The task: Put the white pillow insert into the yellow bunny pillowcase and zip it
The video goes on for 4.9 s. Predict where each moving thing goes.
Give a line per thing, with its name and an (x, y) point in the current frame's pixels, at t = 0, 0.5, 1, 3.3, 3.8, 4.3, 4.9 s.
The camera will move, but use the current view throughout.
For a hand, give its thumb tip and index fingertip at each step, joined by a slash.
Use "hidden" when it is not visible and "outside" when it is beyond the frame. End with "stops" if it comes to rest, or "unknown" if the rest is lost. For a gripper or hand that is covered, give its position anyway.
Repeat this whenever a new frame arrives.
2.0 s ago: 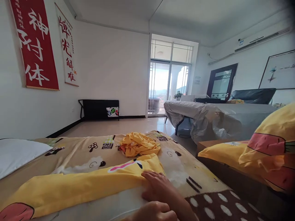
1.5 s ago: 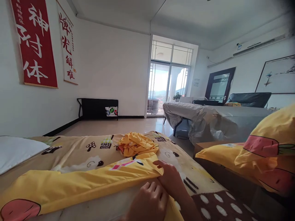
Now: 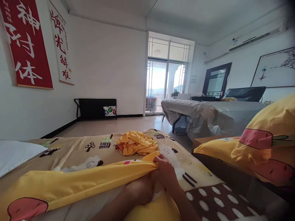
white pillow insert: (88, 207) (88, 204) (87, 204) (83, 206) (81, 209) (84, 208) (78, 212)
left hand: (150, 192)/(157, 177) (151, 178)/(152, 165) (150, 172)/(153, 168) (150, 179)/(157, 176) (148, 179)/(155, 176) (149, 180)/(158, 174) (150, 174)/(157, 166)
right hand: (160, 168)/(153, 165) (157, 168)/(152, 161) (159, 167)/(153, 162) (152, 164)/(148, 154) (154, 168)/(148, 156) (156, 169)/(152, 164) (155, 166)/(152, 163)

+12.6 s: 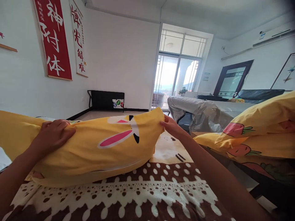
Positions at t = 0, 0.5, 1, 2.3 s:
yellow bunny pillowcase: (90, 147) (83, 149) (89, 162) (113, 166)
white pillow insert: (88, 174) (82, 178) (86, 197) hidden
left hand: (73, 131)/(69, 131) (45, 129)/(50, 127) unknown
right hand: (159, 121)/(153, 117) (150, 121)/(145, 119) (155, 110)/(156, 112) (157, 149)/(163, 155)

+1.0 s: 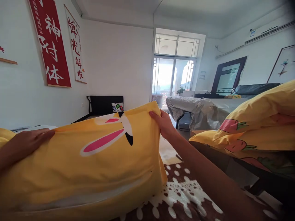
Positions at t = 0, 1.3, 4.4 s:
yellow bunny pillowcase: (88, 166) (110, 169) (95, 163)
right hand: (149, 111)/(150, 113) (154, 150)/(160, 155) (139, 146)/(140, 145)

